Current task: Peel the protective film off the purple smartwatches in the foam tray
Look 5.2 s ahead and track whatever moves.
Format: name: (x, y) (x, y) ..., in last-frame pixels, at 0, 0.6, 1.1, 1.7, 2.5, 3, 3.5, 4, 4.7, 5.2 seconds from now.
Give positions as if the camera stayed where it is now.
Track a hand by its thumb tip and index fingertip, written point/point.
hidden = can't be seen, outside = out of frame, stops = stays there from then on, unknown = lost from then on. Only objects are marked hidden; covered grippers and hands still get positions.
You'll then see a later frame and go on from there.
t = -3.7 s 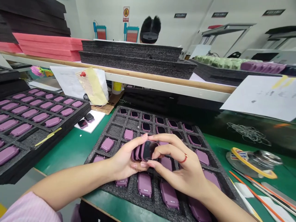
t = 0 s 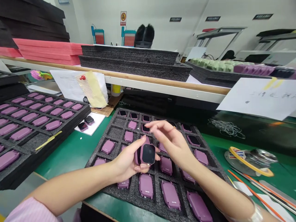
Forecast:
purple smartwatch: (148, 154) (150, 154) (152, 156) (152, 156) (154, 151) (117, 132) stops
purple smartwatch: (139, 155) (141, 155) (142, 158) (143, 158) (143, 159) (153, 185) (150, 158) (152, 151) stops
left hand: (148, 135)/(157, 152) (150, 134)/(157, 151) (151, 135)/(163, 153) (156, 137)/(161, 156) (155, 136)/(160, 160) (178, 179)/(163, 205) (152, 136)/(162, 157) (150, 133)/(158, 149) (152, 136)/(167, 151) (153, 134)/(166, 152)
right hand: (151, 132)/(148, 132) (163, 147)/(165, 152) (176, 145)/(177, 143) (155, 173)/(152, 162) (152, 155)/(153, 138) (113, 135)/(116, 129) (150, 140)/(152, 138) (156, 151)/(159, 154) (177, 140)/(180, 137) (169, 168)/(154, 166)

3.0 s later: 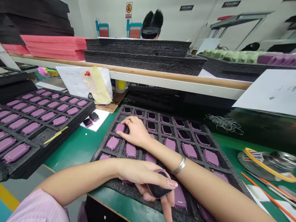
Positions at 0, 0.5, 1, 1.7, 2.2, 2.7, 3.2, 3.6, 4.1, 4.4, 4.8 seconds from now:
purple smartwatch: (160, 184) (156, 156) (158, 149) (158, 152) (159, 151) (158, 155) (156, 153) (151, 120) (122, 118) stops
purple smartwatch: (151, 126) (151, 126) (151, 126) (151, 126) (151, 126) (151, 126) (151, 126) (151, 125) (151, 125) (151, 124) (168, 125)
left hand: (187, 180)/(169, 205) (159, 133)/(169, 156) (156, 130)/(165, 147) (158, 133)/(174, 149) (160, 132)/(173, 150) (158, 132)/(159, 150) (157, 131)/(162, 144) (167, 144)/(158, 155) (169, 169)/(164, 172) (170, 173)/(167, 175) (164, 163)/(163, 166)
right hand: (118, 132)/(121, 126) (157, 137)/(158, 135) (163, 149)/(165, 152) (186, 139)/(191, 136) (177, 168)/(161, 165) (156, 162)/(160, 142) (155, 161)/(157, 140) (147, 125)/(149, 118) (129, 118)/(130, 113) (148, 124)/(149, 121) (165, 128)/(164, 122)

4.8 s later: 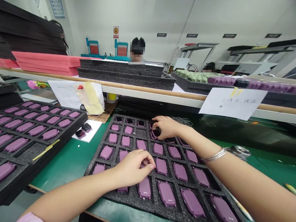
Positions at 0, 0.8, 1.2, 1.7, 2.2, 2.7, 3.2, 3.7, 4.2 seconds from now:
purple smartwatch: (156, 131) (174, 132) (186, 135) (173, 131) (173, 155) (173, 157) (173, 157) (166, 159) (168, 162)
purple smartwatch: (154, 135) (171, 135) (183, 137) (165, 131) (165, 154) (165, 157) (166, 157) (159, 159) (162, 164)
purple smartwatch: hidden (169, 137) (181, 139) (159, 130) (158, 152) (159, 156) (159, 156) (152, 158) (155, 165)
purple smartwatch: hidden hidden (184, 142) (174, 133) (170, 146) (163, 146) (158, 149) (151, 151) (156, 156)
left hand: (154, 166)/(154, 169) (121, 130)/(115, 123) (119, 128)/(119, 120) (146, 121)/(150, 124) (154, 140)/(160, 147) (154, 140)/(160, 149) (172, 181)/(162, 151) (173, 175)/(165, 153) (169, 174)/(172, 157)
right hand: (154, 134)/(153, 129) (171, 137)/(169, 130) (180, 137)/(178, 133) (158, 138)/(156, 123) (150, 161)/(160, 126) (149, 164)/(163, 128) (151, 172)/(163, 128) (149, 175)/(159, 136) (163, 160)/(145, 134)

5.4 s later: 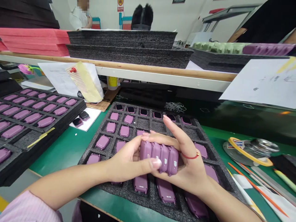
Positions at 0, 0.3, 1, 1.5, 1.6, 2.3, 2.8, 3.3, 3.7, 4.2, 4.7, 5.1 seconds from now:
purple smartwatch: (173, 160) (168, 162) (162, 162) (165, 164) (165, 164) (168, 159) (158, 155) (153, 145) (152, 151) (152, 150) (152, 154) (153, 155)
purple smartwatch: (164, 158) (160, 157) (153, 160) (156, 163) (156, 163) (160, 157) (151, 152) (143, 147) (140, 151) (140, 150) (140, 153) (140, 153)
purple smartwatch: (155, 154) (152, 154) (145, 157) (147, 162) (147, 162) (151, 156) (144, 151) (137, 147) (134, 150) stops
purple smartwatch: (146, 152) (144, 152) (138, 155) (138, 162) (139, 163) (144, 156) (138, 149) (131, 147) (128, 148) stops
clear protective film: hidden hidden hidden hidden hidden hidden hidden hidden (147, 125) (150, 124) (160, 119) (170, 130)
left hand: (162, 161)/(162, 142) (162, 163)/(159, 142) (171, 179)/(166, 147) (164, 179)/(165, 151) (163, 179)/(166, 152) (162, 173)/(165, 134) (168, 166)/(166, 146) (148, 137)/(157, 141) (142, 141)/(165, 152) (143, 141)/(158, 149) (143, 144)/(162, 148) (143, 144)/(162, 144)
right hand: (145, 165)/(165, 118) (143, 164)/(161, 120) (144, 169)/(156, 131) (178, 137)/(159, 115) (174, 137)/(154, 118) (139, 168)/(157, 116) (142, 159)/(150, 125) (158, 146)/(161, 150) (151, 169)/(159, 133) (156, 157)/(154, 152) (168, 151)/(172, 126) (178, 141)/(185, 140)

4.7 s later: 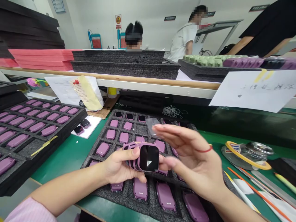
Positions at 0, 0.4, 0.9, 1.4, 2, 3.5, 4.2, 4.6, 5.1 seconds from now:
purple smartwatch: (149, 158) (149, 159) (149, 158) (148, 154) (167, 123) (156, 131) stops
purple smartwatch: (137, 157) (137, 157) (137, 157) (137, 154) (139, 148) (143, 155) (142, 155) (142, 158) (144, 157)
purple smartwatch: (126, 154) (126, 153) (126, 153) (126, 151) (131, 153) (128, 157) (128, 157) (129, 153) (129, 159)
clear protective film: (153, 126) (163, 135) (149, 157) hidden hidden hidden hidden hidden hidden
left hand: (140, 149)/(157, 153) (139, 149)/(157, 148) (140, 149)/(153, 148) (141, 139)/(152, 148) (142, 138)/(147, 142) (140, 135)/(152, 151) (139, 136)/(154, 150) (143, 138)/(149, 156) (145, 138)/(151, 155)
right hand: (162, 154)/(163, 131) (171, 145)/(174, 144) (165, 179)/(147, 171) (146, 165)/(150, 142) (162, 127)/(163, 120) (168, 143)/(168, 141) (159, 177)/(144, 166) (142, 170)/(140, 150) (142, 166)/(143, 144)

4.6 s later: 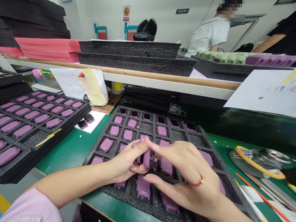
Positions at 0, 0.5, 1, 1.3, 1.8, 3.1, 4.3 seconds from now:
purple smartwatch: (150, 158) (152, 157) (177, 131) (177, 131) stops
purple smartwatch: (140, 153) (141, 157) (144, 150) (151, 153) (153, 152) (153, 156) (152, 155)
purple smartwatch: (135, 151) (135, 158) (137, 154) (141, 155) (139, 154) (140, 158) (141, 161)
left hand: (153, 137)/(156, 156) (154, 137)/(159, 155) (148, 135)/(151, 147) (154, 140)/(158, 150) (148, 132)/(156, 150) (152, 135)/(163, 152) (153, 136)/(156, 152)
right hand: (148, 169)/(149, 149) (148, 165)/(151, 143) (175, 132)/(175, 127) (172, 133)/(171, 128) (148, 164)/(155, 148) (170, 169)/(162, 161) (151, 161)/(150, 140)

